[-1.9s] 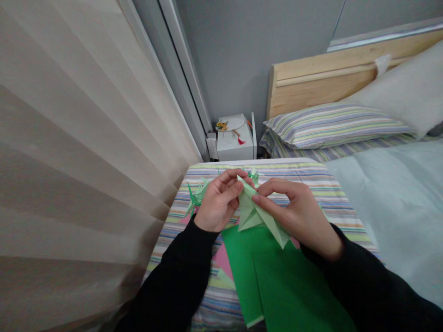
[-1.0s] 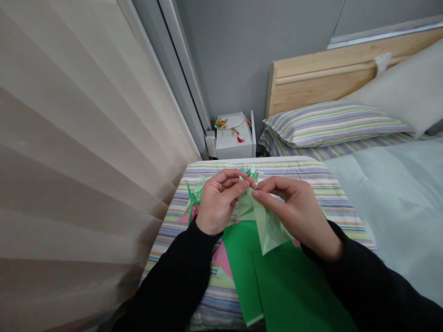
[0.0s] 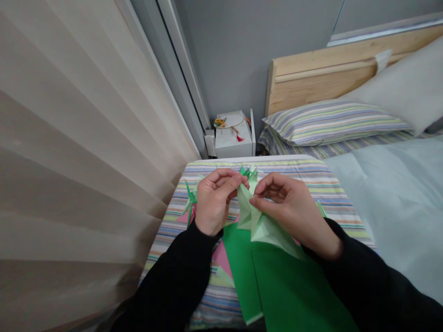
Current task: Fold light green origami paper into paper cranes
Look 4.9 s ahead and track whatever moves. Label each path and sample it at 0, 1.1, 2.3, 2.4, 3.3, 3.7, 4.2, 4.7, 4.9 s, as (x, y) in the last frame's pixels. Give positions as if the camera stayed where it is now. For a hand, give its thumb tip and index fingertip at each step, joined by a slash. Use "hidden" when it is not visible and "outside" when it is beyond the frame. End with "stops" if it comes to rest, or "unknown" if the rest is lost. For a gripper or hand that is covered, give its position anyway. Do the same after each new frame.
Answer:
light green origami paper: (262, 221) (255, 209) (258, 214) (258, 214) (258, 213) (264, 225) (264, 226) (266, 227) (267, 229)
left hand: (245, 174)/(237, 176) (258, 187)/(257, 184) (257, 185)/(252, 181) (258, 188)/(253, 186) (259, 192)/(256, 187) (261, 190)/(255, 197) (254, 182)/(252, 188) (250, 180)/(247, 183) (246, 178)/(244, 182)
right hand: (250, 201)/(257, 196) (254, 194)/(260, 202) (250, 198)/(262, 202) (251, 197)/(263, 201) (255, 196)/(269, 197) (252, 204)/(261, 192) (249, 198)/(259, 204) (255, 203)/(258, 206) (256, 204)/(259, 208)

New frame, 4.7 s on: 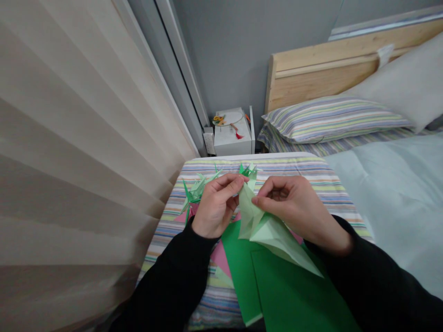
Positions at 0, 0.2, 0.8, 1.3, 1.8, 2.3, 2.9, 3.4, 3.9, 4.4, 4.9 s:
light green origami paper: (266, 227) (268, 229) (264, 220) (263, 215) (263, 215) (258, 207) (257, 205) (258, 219) (258, 223) (260, 232) (263, 237)
left hand: (250, 178)/(246, 182) (246, 176)/(244, 181) (250, 178)/(246, 179) (263, 191)/(254, 188) (262, 192)/(255, 187) (262, 193)/(254, 188) (262, 192)/(255, 186) (256, 184)/(251, 190) (257, 186)/(253, 191) (254, 183)/(251, 188) (244, 176)/(243, 181)
right hand: (255, 202)/(258, 205) (256, 203)/(259, 207) (257, 188)/(259, 200) (259, 191)/(256, 198) (259, 190)/(259, 191) (259, 193)/(258, 198) (258, 195)/(266, 204) (252, 204)/(261, 192) (249, 194)/(259, 200) (253, 201)/(258, 207) (253, 205)/(257, 211)

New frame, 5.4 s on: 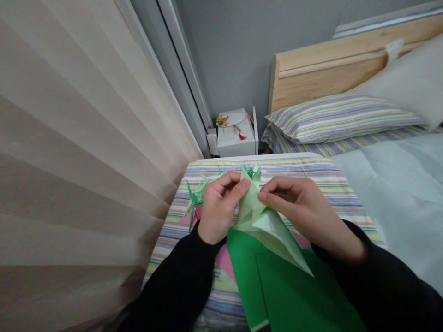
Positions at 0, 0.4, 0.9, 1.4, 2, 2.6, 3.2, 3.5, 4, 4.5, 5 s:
light green origami paper: (262, 221) (257, 218) (256, 225) (255, 233) (259, 232) (262, 235) (262, 236) (260, 232) (257, 209) (261, 209) (257, 205)
left hand: (253, 182)/(250, 188) (252, 182)/(251, 185) (258, 188)/(252, 200) (264, 193)/(257, 203) (256, 186)/(255, 195) (249, 181)/(251, 188) (250, 183)/(248, 188) (247, 179)/(245, 185) (255, 185)/(250, 190) (255, 186)/(252, 186) (259, 188)/(253, 187)
right hand: (256, 195)/(260, 205) (256, 201)/(260, 210) (256, 203)/(264, 217) (255, 212)/(257, 220) (257, 221)/(262, 227) (259, 221)/(275, 224) (258, 221)/(275, 226) (253, 214)/(270, 224) (260, 197)/(259, 208) (263, 192)/(261, 198) (265, 193)/(259, 198)

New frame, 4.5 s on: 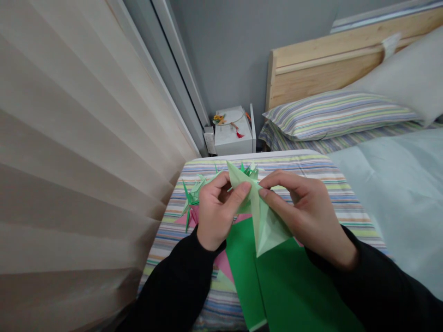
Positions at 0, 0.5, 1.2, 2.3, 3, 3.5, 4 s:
light green origami paper: (259, 208) (254, 205) (254, 218) (251, 220) (252, 232) (251, 233) (255, 228)
left hand: (252, 185)/(249, 185) (256, 187)/(250, 187) (246, 182)/(247, 197) (253, 185)/(250, 186) (243, 182)/(242, 185) (241, 179)/(240, 184) (262, 194)/(257, 190)
right hand: (261, 191)/(258, 197) (263, 193)/(256, 198) (257, 198)/(257, 204) (256, 195)/(255, 203) (257, 201)/(259, 212) (260, 205)/(261, 216) (264, 198)/(267, 211)

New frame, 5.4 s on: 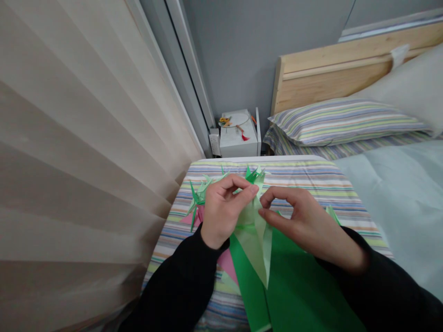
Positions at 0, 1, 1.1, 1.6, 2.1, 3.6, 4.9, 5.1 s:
light green origami paper: (258, 232) (252, 236) (255, 238) (254, 236) (253, 227) (251, 204) (265, 187) (262, 180)
left hand: (259, 186)/(252, 193) (275, 202)/(273, 207) (275, 202)/(273, 208) (273, 200)/(272, 206) (271, 198)/(270, 204) (235, 176)/(235, 180) (254, 194)/(252, 165) (242, 182)/(245, 162)
right hand: (265, 210)/(268, 217) (262, 214)/(266, 220) (261, 216)/(263, 221) (259, 215)/(256, 220) (264, 204)/(265, 214) (264, 205)/(266, 198) (295, 166)/(298, 165) (293, 166)/(293, 164)

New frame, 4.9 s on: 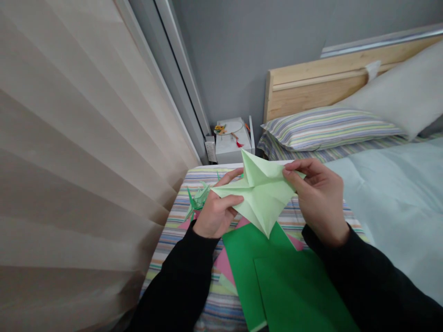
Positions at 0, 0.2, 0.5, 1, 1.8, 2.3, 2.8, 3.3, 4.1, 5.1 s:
light green origami paper: (258, 190) (255, 184) (256, 183) (255, 181) (250, 195) (246, 228) (241, 230) (249, 168) (236, 185) (236, 193)
left hand: (248, 197)/(245, 170) (236, 186)/(239, 168) (233, 182)/(236, 164) (234, 177)/(226, 160) (236, 180)/(237, 178) (259, 197)/(251, 180) (249, 193)/(254, 184) (265, 202)/(270, 197) (259, 189)/(261, 180) (257, 184)/(264, 183)
right hand: (283, 170)/(286, 169) (281, 171)/(282, 169) (283, 170)/(284, 166) (277, 174)/(279, 167) (261, 185)/(262, 195) (256, 210)/(255, 183) (255, 218)/(261, 219) (272, 179)/(272, 184) (254, 193)/(254, 200) (252, 192)/(257, 202)

